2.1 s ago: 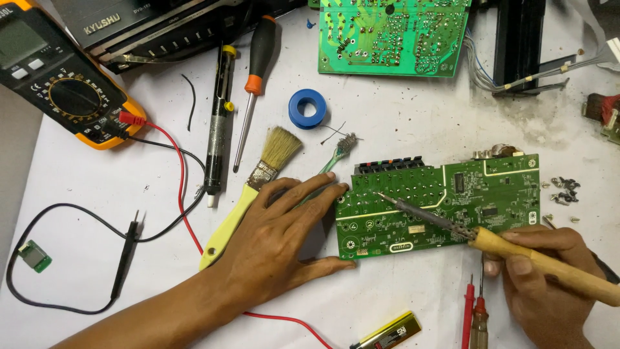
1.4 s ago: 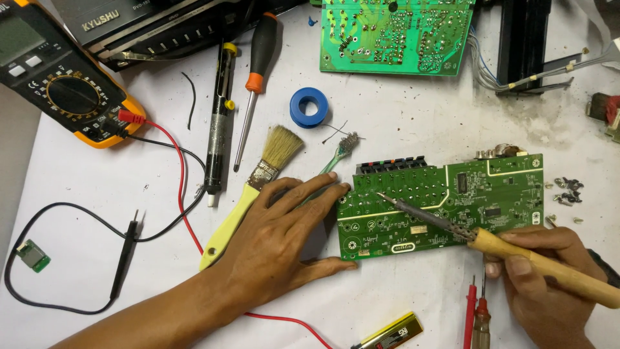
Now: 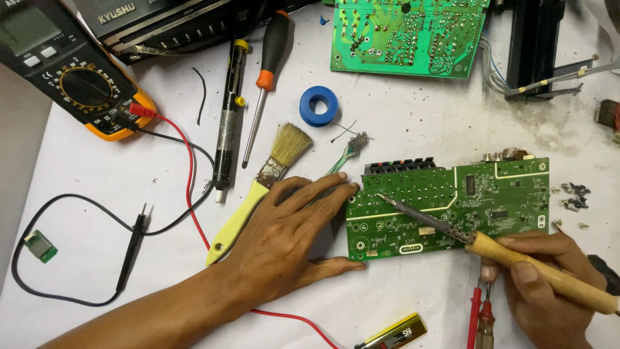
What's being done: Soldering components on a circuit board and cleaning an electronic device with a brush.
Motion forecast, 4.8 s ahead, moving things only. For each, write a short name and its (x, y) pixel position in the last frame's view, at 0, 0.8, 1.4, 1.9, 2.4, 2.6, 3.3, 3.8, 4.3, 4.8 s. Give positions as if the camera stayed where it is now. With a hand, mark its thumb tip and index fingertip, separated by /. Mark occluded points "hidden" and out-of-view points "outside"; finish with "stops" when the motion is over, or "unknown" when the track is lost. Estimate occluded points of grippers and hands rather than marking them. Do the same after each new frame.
right hand: (517, 256)/(510, 245) (532, 258)/(522, 245) (524, 260)/(516, 248) (523, 263)/(514, 248) (522, 262)/(515, 252) (519, 262)/(511, 249) (515, 261)/(509, 248) (520, 262)/(512, 243) (513, 260)/(506, 244) (513, 258)/(506, 242)

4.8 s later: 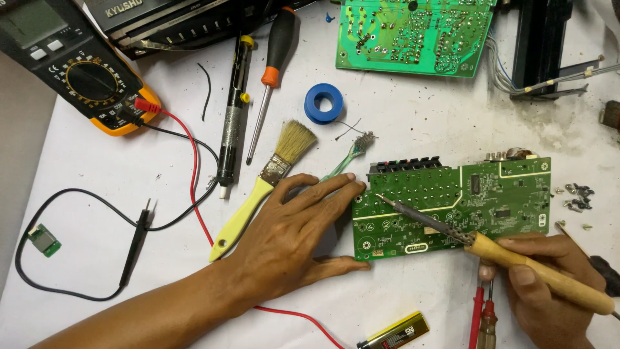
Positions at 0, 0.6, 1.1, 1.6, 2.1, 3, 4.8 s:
left hand: (370, 268)/(360, 185) (370, 269)/(356, 185) (371, 268)/(359, 184) (372, 269)/(360, 185) (372, 269)/(358, 186) (371, 267)/(356, 185) (364, 254)/(359, 178)

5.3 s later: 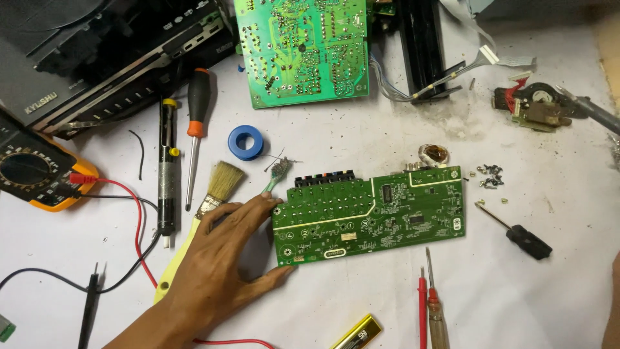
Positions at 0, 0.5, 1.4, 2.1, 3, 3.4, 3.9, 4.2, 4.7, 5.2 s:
long dark green circuit board: (369, 214) (369, 214) (346, 223) (325, 228) stops
soldering iron with wooden handle: hidden outside outside (511, 215) (494, 220) (494, 221) (496, 220) (496, 222) stops
left hand: (293, 266)/(272, 201) (291, 269)/(273, 202) (259, 267)/(248, 197) (249, 270)/(240, 194) stops

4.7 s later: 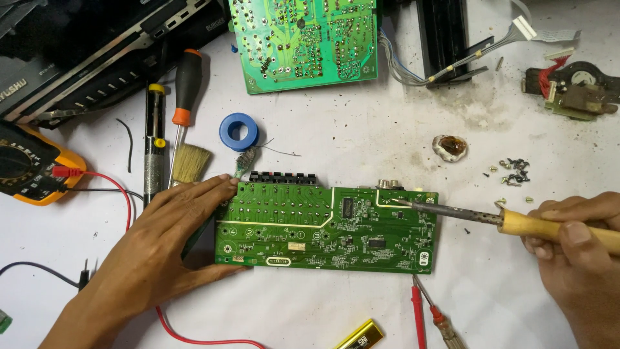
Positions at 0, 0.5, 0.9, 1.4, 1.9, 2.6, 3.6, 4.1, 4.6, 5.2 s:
soldering iron with wooden handle: (516, 223) (514, 224) (513, 223) (521, 220) outside outside outside outside stops
left hand: (243, 271)/(232, 188) (243, 270)/(231, 190) (243, 270)/(231, 189) (242, 270)/(231, 188) (243, 269)/(230, 187) (268, 282)/(245, 190) (290, 273)/(275, 194) (294, 271)/(283, 195) (301, 276)/(284, 202) (298, 279)/(256, 222)
right hand: (567, 219)/(556, 225) (560, 222)/(550, 223) (563, 222)/(555, 225) (570, 224)/(560, 227) outside outside outside/(619, 182) outside/(584, 200) (563, 254)/(562, 218) (591, 231)/(544, 233)

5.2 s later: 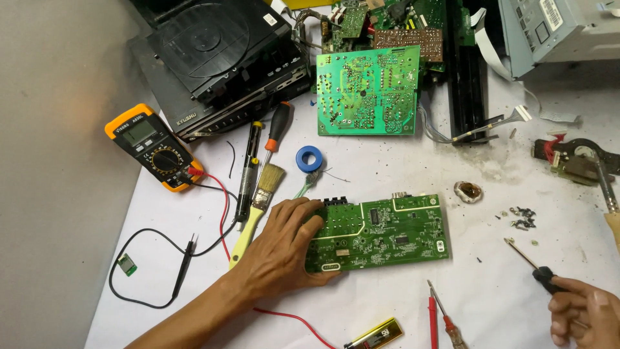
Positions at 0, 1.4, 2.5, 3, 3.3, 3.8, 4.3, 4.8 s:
long dark green circuit board: (373, 233) (321, 179) (404, 3) (406, 11) (392, 40) stops
black disc drive mechanism: (221, 47) (221, 47) (221, 47) (221, 47) (221, 47) (237, 48) (228, 92) (218, 147)
left hand: (343, 271)/(322, 223) (299, 220)/(265, 178) (373, 44)/outside (370, 51)/outside (323, 31)/outside (251, 87)/outside unknown
right hand: (598, 283)/(559, 283) (575, 281)/(552, 281) unknown

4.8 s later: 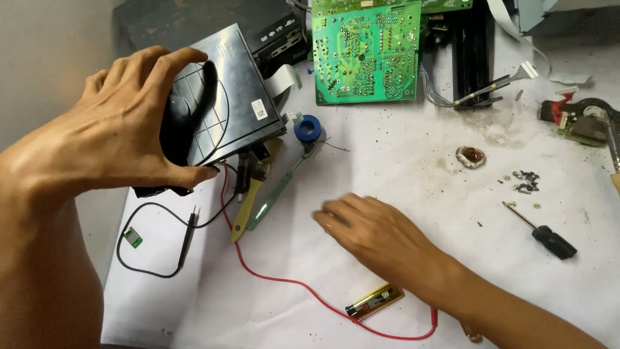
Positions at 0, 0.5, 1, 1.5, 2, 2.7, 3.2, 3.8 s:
paintbrush with yellow handle: (255, 186) (255, 186) (243, 209) (276, 272) (491, 168) (468, 171) (429, 151) (520, 178)
black disc drive mechanism: (208, 111) (204, 124) (211, 130) (196, 128) (214, 135) (240, 158) (267, 196) (327, 227)
left hand: (210, 183)/(203, 57) (211, 187)/(217, 82) (224, 175)/(230, 93) (209, 165)/(217, 95) (217, 179)/(224, 104) (228, 215)/(244, 115) (255, 259)/(287, 159) (300, 289)/(359, 201)
right hand: (335, 224)/(319, 217) (245, 199)/(241, 203) (246, 206)/(235, 209) (261, 289)/(268, 285) (480, 174)/(479, 168) (461, 172)/(463, 164) (439, 153)/(440, 143) (520, 185)/(521, 175)

